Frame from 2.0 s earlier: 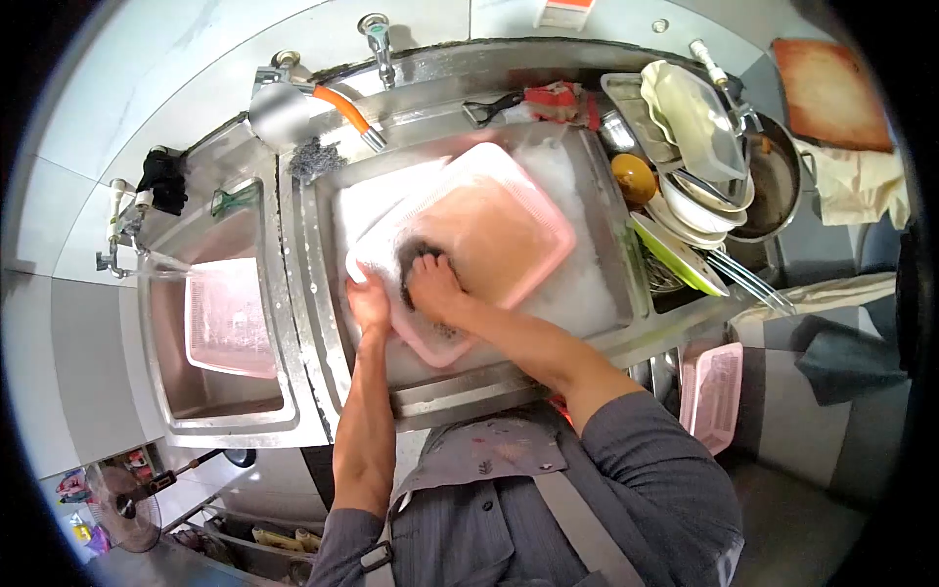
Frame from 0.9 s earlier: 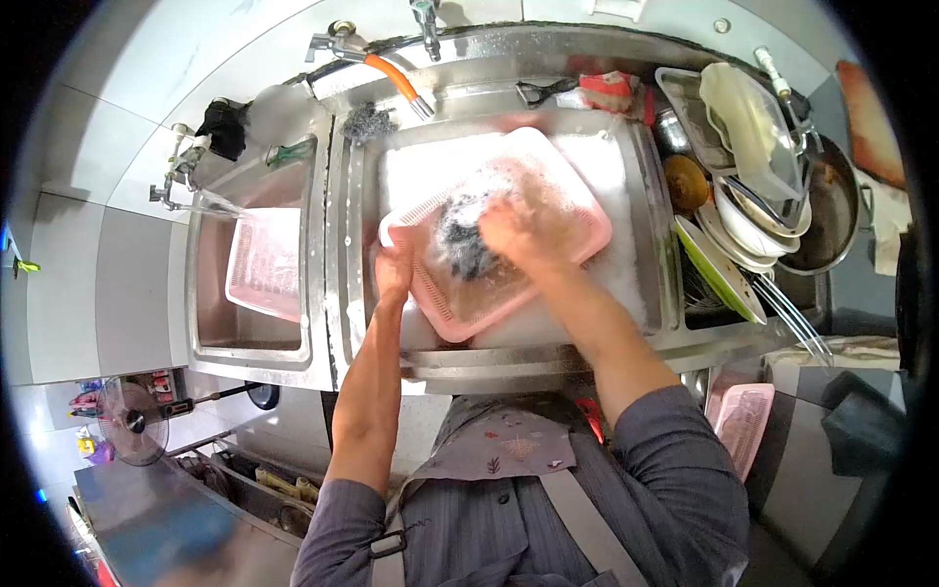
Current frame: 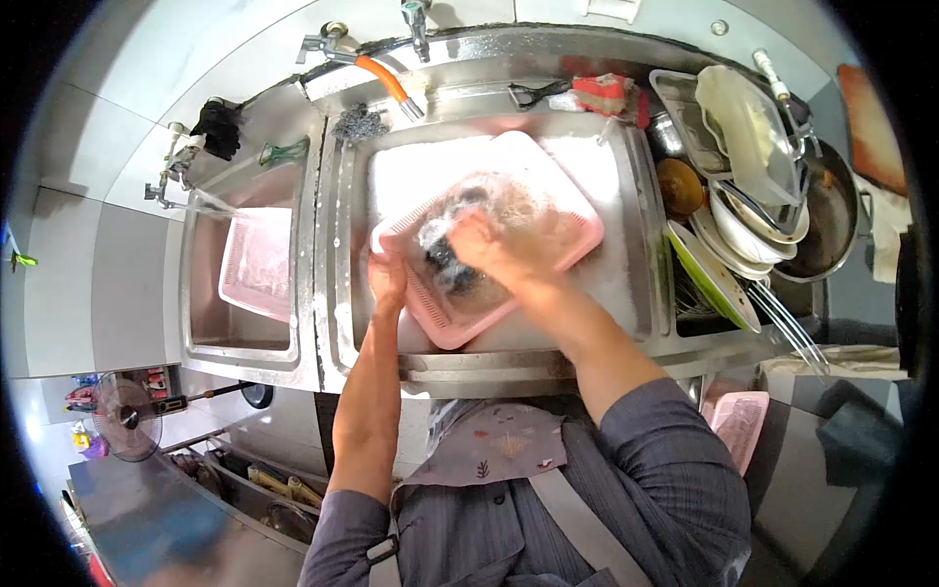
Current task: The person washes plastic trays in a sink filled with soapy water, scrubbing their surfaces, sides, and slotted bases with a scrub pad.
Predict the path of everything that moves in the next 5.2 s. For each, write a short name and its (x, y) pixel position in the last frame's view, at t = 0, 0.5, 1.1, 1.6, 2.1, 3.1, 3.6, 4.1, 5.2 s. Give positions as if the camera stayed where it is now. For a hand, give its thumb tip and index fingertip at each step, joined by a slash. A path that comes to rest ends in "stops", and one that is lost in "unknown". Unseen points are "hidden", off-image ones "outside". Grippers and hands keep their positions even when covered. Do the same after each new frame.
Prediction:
pink slotted plastic tray: (486, 239) (493, 245) (486, 240) (474, 245) (443, 208) (412, 214) (441, 225) (440, 207) (432, 232)
dark scrub cloth: (452, 249) (530, 241) (469, 220) (528, 257) (565, 249) (499, 267) (528, 281) (581, 194) (403, 222)
left hand: (396, 242)/(386, 247) (403, 243)/(386, 245) (394, 238)/(383, 244) (370, 203)/(352, 193) (315, 152)/(323, 145) (324, 219)/(306, 228) (371, 241)/(353, 233) (356, 198)/(343, 195) (312, 261)/(332, 254)
right hand: (463, 243)/(469, 244) (529, 271)/(533, 268) (483, 220)/(484, 215) (551, 270)/(554, 255) (588, 252)/(569, 214) (537, 256)/(521, 239) (511, 275)/(504, 245) (573, 171)/(577, 118) (414, 238)/(399, 208)

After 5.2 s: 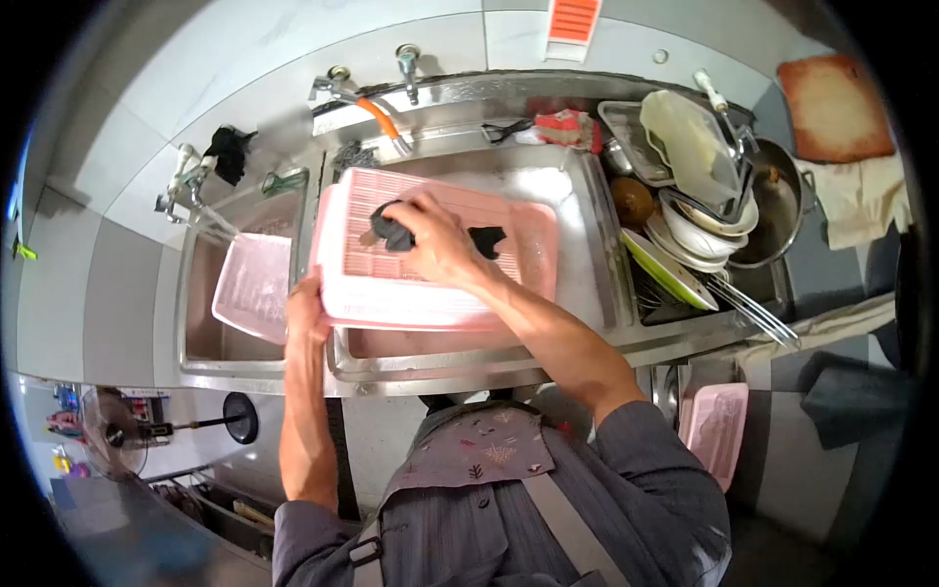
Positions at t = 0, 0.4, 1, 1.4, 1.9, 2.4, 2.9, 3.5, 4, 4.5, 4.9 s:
pink slotted plastic tray: (420, 247) (366, 240) (383, 238) (384, 250) (393, 249) (366, 226) (379, 243) (383, 215) (403, 238) (390, 249) (370, 277)
dark scrub cloth: (399, 227) (488, 244) (438, 150) (426, 183) (494, 274) (510, 160) (325, 177) (378, 252) (517, 259) (424, 227) (478, 261)
left hand: (316, 270)/(333, 265) (274, 278)/(285, 271) (302, 266)/(312, 254) (301, 247)/(310, 262) (301, 239)/(302, 264) (267, 244)/(286, 265) (322, 216)/(345, 215) (323, 231)/(330, 219) (316, 258)/(334, 250) (311, 279)/(330, 276) (282, 303)/(303, 305)
right hand: (408, 241)/(396, 216) (491, 253)/(488, 230) (440, 172)/(434, 138) (427, 191)/(422, 169) (485, 239)/(491, 231) (508, 142)/(501, 121) (337, 190)/(321, 180) (382, 309)/(357, 300) (509, 238)/(510, 228) (436, 254)/(420, 239) (479, 240)/(476, 232)

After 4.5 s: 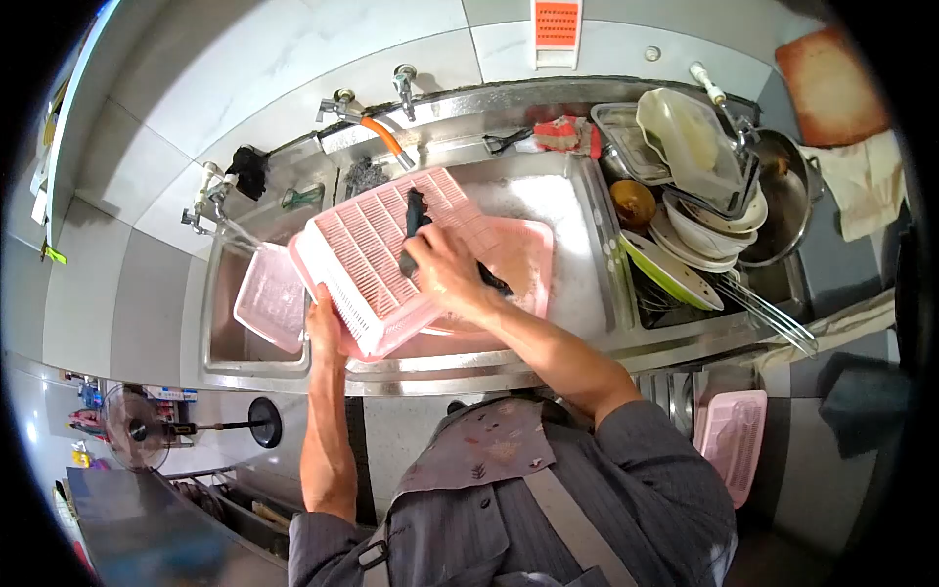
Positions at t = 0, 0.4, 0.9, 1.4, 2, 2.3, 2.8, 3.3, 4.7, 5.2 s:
pink slotted plastic tray: (393, 257) (377, 287) (387, 283) (373, 252) (384, 190) (378, 198) (350, 216) (298, 287) (264, 301) (270, 300)
dark scrub cloth: (420, 235) (485, 269) (478, 245) (496, 291) stops
left hand: (319, 285)/(339, 283) (294, 306)/(315, 309) (298, 302)/(322, 302) (287, 309)/(305, 301) (276, 264)/(307, 270) (267, 266)/(304, 283) (246, 306)/(274, 301) (223, 338)/(224, 335) (186, 282)/(183, 276) (183, 204)/(187, 221)
right hand: (431, 260)/(414, 247) (485, 248)/(483, 240) (463, 236)/(459, 235) (464, 270)/(468, 212) (491, 160)/(491, 157) (476, 160)/(484, 164) (411, 175)/(413, 169) (285, 232)/(292, 234) (215, 208)/(220, 201) (264, 303)/(265, 295)

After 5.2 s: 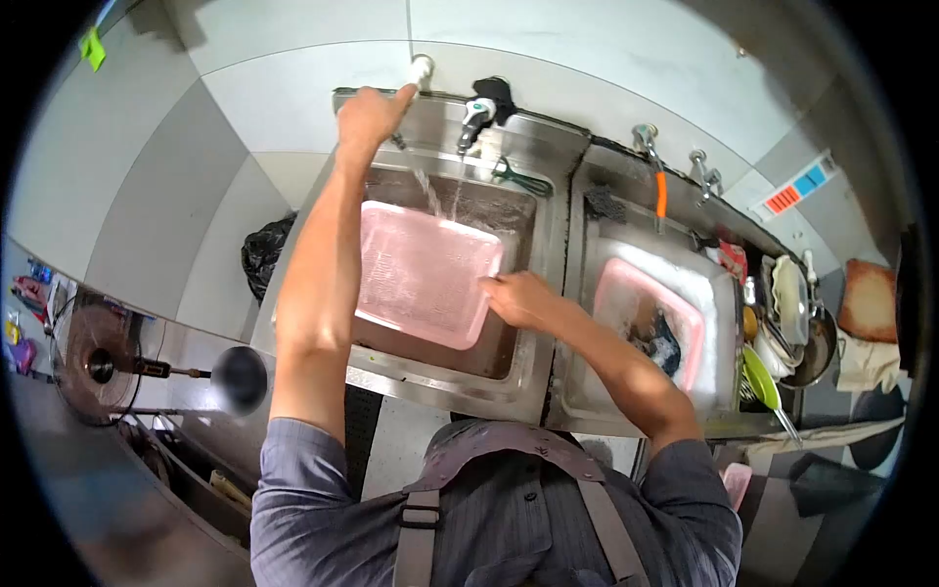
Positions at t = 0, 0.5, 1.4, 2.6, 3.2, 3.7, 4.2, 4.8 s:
dark scrub cloth: (657, 343) (647, 348) (609, 324) (640, 318) (605, 318) (633, 333) (606, 337) (613, 325)
left hand: (412, 86)/(375, 111) (379, 113)/(376, 102) (589, 317)/(583, 304) (624, 327)/(608, 322) (633, 320)/(624, 318) (632, 327)/(623, 318) (614, 329)/(603, 328) (619, 327)/(609, 323)
right hand: (493, 299)/(486, 286) (661, 345)/(666, 325) (648, 337)/(644, 320) (670, 326)/(677, 317) (636, 329)/(630, 335) (674, 312)/(679, 307) (639, 345)/(629, 333) (624, 345)/(625, 323)

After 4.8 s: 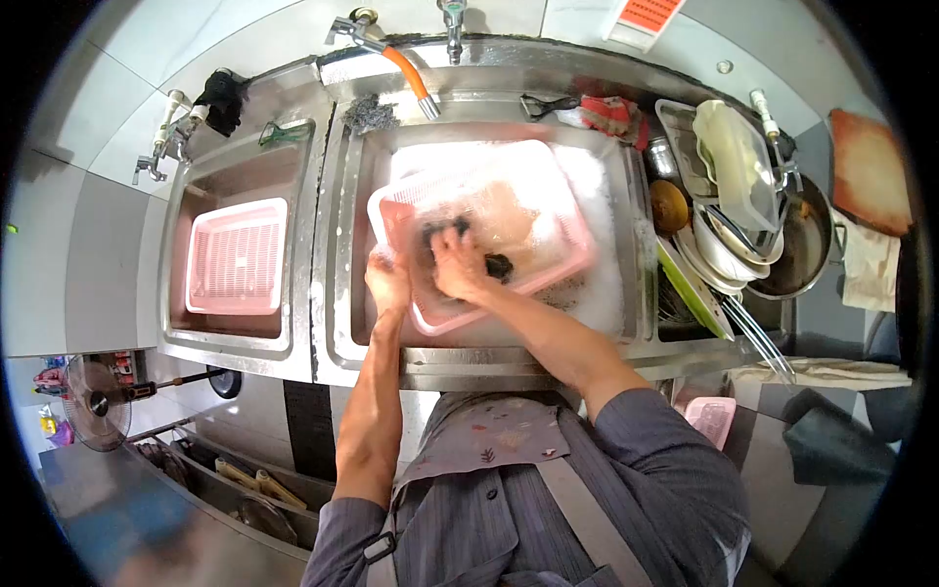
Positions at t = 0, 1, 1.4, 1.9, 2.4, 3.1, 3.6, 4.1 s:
dark scrub cloth: (458, 242) (424, 249) (517, 218) (425, 255) (512, 236) (506, 256) (468, 228) (533, 234)
right hand: (443, 268)/(441, 241) (427, 265)/(421, 253) (509, 226)/(512, 205) (419, 276)/(417, 257) (520, 244)/(518, 229) (520, 252)/(507, 246) (452, 245)/(450, 225) (495, 250)/(491, 233)

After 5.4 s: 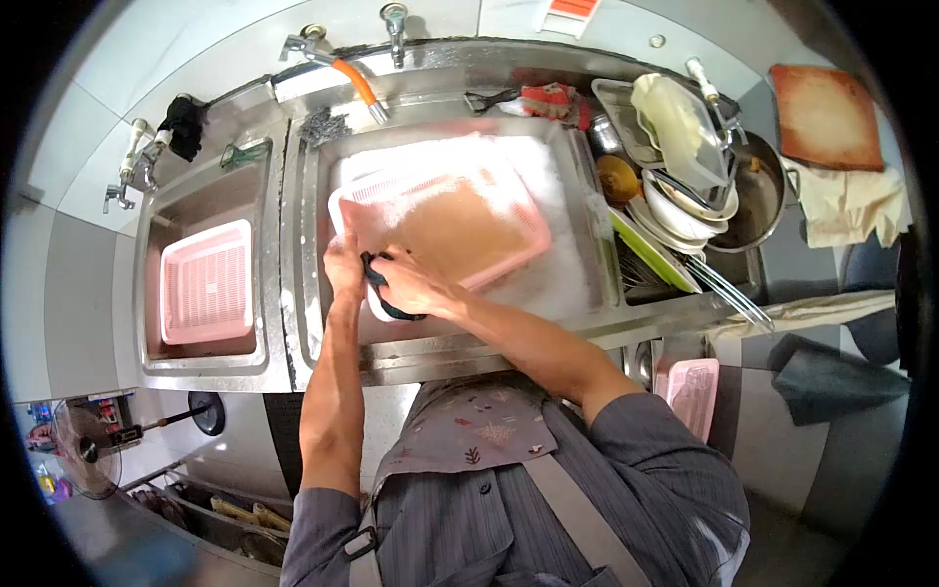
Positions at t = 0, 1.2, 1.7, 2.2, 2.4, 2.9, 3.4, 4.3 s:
pink slotted plastic tray: (437, 235) (441, 232) (442, 236) (457, 237) (449, 231) (446, 244) (444, 236) (422, 154)
dark scrub cloth: (381, 285) (344, 210) (448, 275) (426, 261) (405, 279) (466, 216) (419, 277) (506, 209)
left hand: (351, 225)/(356, 240) (328, 244)/(358, 246) (373, 263)/(370, 264) (383, 266)/(376, 271) (373, 247)/(366, 267) (375, 263)/(365, 269) (365, 252)/(355, 263) (328, 138)/(322, 122)
right hand: (389, 284)/(381, 269) (348, 238)/(331, 231) (463, 268)/(441, 258) (408, 251)/(412, 231) (419, 292)/(403, 277) (467, 208)/(461, 196) (424, 287)/(408, 283) (536, 200)/(523, 171)

